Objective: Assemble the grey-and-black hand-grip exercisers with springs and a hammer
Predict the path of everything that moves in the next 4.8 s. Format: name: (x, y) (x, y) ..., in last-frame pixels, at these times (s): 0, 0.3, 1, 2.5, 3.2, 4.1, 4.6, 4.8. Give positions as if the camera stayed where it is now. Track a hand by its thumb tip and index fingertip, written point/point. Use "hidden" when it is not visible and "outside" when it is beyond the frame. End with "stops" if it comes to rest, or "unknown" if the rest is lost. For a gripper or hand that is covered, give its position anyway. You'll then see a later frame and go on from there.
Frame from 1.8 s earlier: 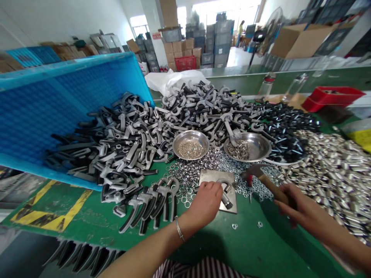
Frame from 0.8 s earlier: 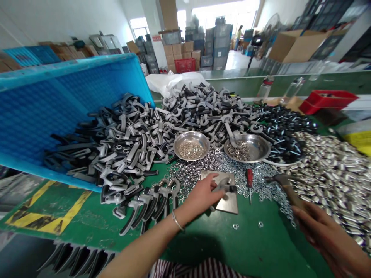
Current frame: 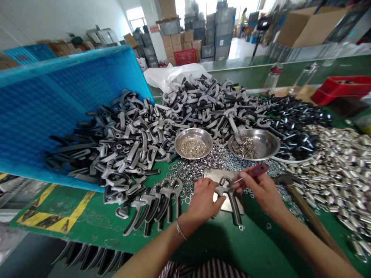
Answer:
red-handled screwdriver: (252, 173) (239, 172) (233, 164) (237, 162) (232, 170) hidden hidden hidden
left hand: (225, 198)/(220, 187) (225, 198)/(218, 187) (226, 198)/(218, 188) (226, 197)/(218, 188) (226, 197)/(218, 188) (190, 149)/(191, 151) (186, 145)/(185, 146) (187, 143)/(187, 144)
right hand: (243, 174)/(242, 176) (232, 174)/(233, 176) (230, 160)/(229, 169) (233, 160)/(231, 167) (224, 175)/(226, 179) (232, 162)/(231, 163) (192, 148)/(192, 144) (192, 147)/(193, 142)

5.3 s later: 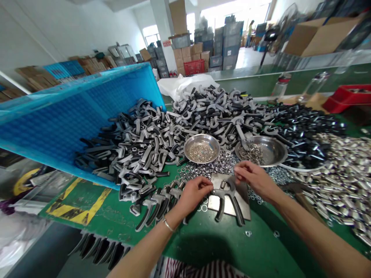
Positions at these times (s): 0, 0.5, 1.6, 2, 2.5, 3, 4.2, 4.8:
wooden-handled claw hammer: (307, 205) (307, 205) (307, 205) (307, 205) (307, 205) (315, 204) hidden (276, 212)
left hand: (212, 186)/(212, 186) (226, 192)/(223, 192) (218, 199)/(227, 192) (211, 184)/(218, 178) (196, 154)/(199, 155) (198, 151)/(200, 151) (231, 179)/(232, 182) (233, 186)/(231, 186)
right hand: (234, 167)/(234, 169) (254, 196)/(253, 199) (230, 195)/(227, 194) (238, 204)/(226, 195) (267, 206)/(253, 193) (313, 223)/(315, 218) unknown

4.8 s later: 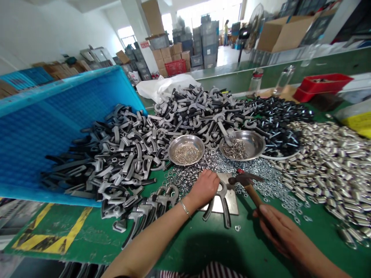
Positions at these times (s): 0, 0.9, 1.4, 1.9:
wooden-handled claw hammer: (258, 203) (236, 187) (248, 196) (262, 207)
grey-and-black hand-grip exerciser: (219, 198) (218, 197) (217, 199) (165, 207)
left hand: (219, 183)/(217, 183) (208, 192)/(207, 192) (206, 198)/(204, 196) (144, 205)/(148, 200)
right hand: (261, 207)/(255, 219) (241, 187)/(244, 197) unknown

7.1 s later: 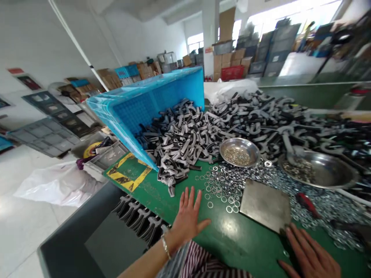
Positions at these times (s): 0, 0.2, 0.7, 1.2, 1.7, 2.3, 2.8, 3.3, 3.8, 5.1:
square steel plate: (265, 206) (265, 206) (266, 207) (257, 203) (256, 200) stops
silver coil spring: hidden hidden hidden hidden hidden hidden outside (272, 207) (260, 207) (259, 205)
left hand: (209, 221)/(200, 191) (229, 199)/(225, 179) (263, 194)/(265, 191) (257, 189)/(261, 184) (273, 187)/(274, 186) (282, 184)/(280, 184) (282, 177)/(279, 178) (269, 201)/(268, 200) (261, 206)/(258, 206) (199, 148)/(200, 147)

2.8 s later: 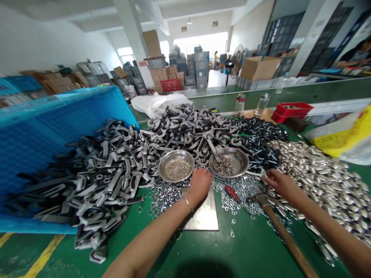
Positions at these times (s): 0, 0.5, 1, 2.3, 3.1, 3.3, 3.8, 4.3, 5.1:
grey-and-black grip handle: hidden hidden hidden (122, 176) (185, 230) (187, 266) (138, 237) (182, 222) (190, 208)
silver coil spring: (264, 177) (201, 218) (191, 224) (192, 221) (193, 219) (191, 235) (135, 231) (178, 213) (180, 194)
left hand: (211, 177)/(210, 179) (197, 214)/(199, 210) (190, 224)/(191, 222) (132, 176)/(134, 173) (191, 241)/(190, 222) (191, 275)/(197, 256) (146, 227)/(149, 234) (183, 212)/(186, 214) (189, 193)/(193, 199)
right hand: (262, 179)/(265, 181) (205, 214)/(205, 214) (192, 214)/(198, 224) (190, 223)/(190, 221) (187, 225)/(189, 222) (187, 235)/(188, 238) (175, 232)/(175, 235) (190, 220)/(188, 225) (258, 181)/(255, 179)

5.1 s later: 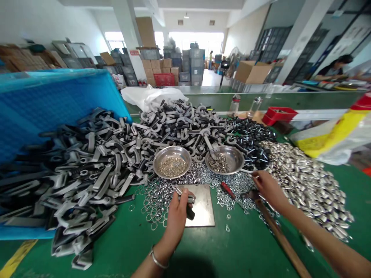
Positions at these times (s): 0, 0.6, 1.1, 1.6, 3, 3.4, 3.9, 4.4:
grey-and-black grip handle: (189, 205) (191, 212) (193, 217) (185, 217) (180, 221) (179, 221) (180, 223) (184, 219)
silver coil spring: (179, 192) (181, 196) (184, 199) (179, 206) (174, 208) (173, 212) (179, 217) (178, 207)
black adjustment knob screw: (254, 175) (253, 170) (203, 217) (199, 220) (190, 225) (189, 224) (191, 224) (194, 220)
right hand: (252, 178)/(249, 177) (251, 172)/(249, 169) (206, 220)/(204, 213) (202, 227)/(198, 221) (186, 231)/(193, 232) (183, 232)/(189, 237) (191, 220)/(191, 247) (188, 228)/(195, 230)

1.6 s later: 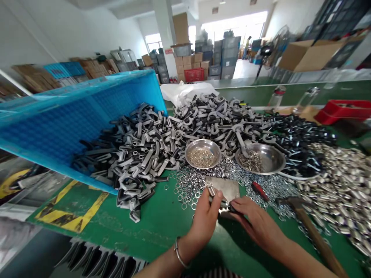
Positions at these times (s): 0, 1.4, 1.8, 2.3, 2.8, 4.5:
grey-and-black grip handle: (218, 202) (211, 205) (210, 205) (212, 206) (215, 204) (222, 193)
silver coil spring: (212, 192) (206, 193) (205, 196) (211, 201) (210, 193) (230, 187)
black adjustment knob screw: (232, 208) (220, 211) (219, 210) (222, 211) (224, 208) (228, 199)
left hand: (220, 192)/(221, 198) (214, 195)/(213, 200) (211, 199)/(211, 202) (217, 200)/(218, 202) (215, 195)/(217, 195) (225, 207)/(225, 209)
right hand: (234, 215)/(230, 209) (217, 214)/(223, 219) (215, 214)/(219, 221) (222, 206)/(220, 230) (220, 213)/(224, 218) unknown

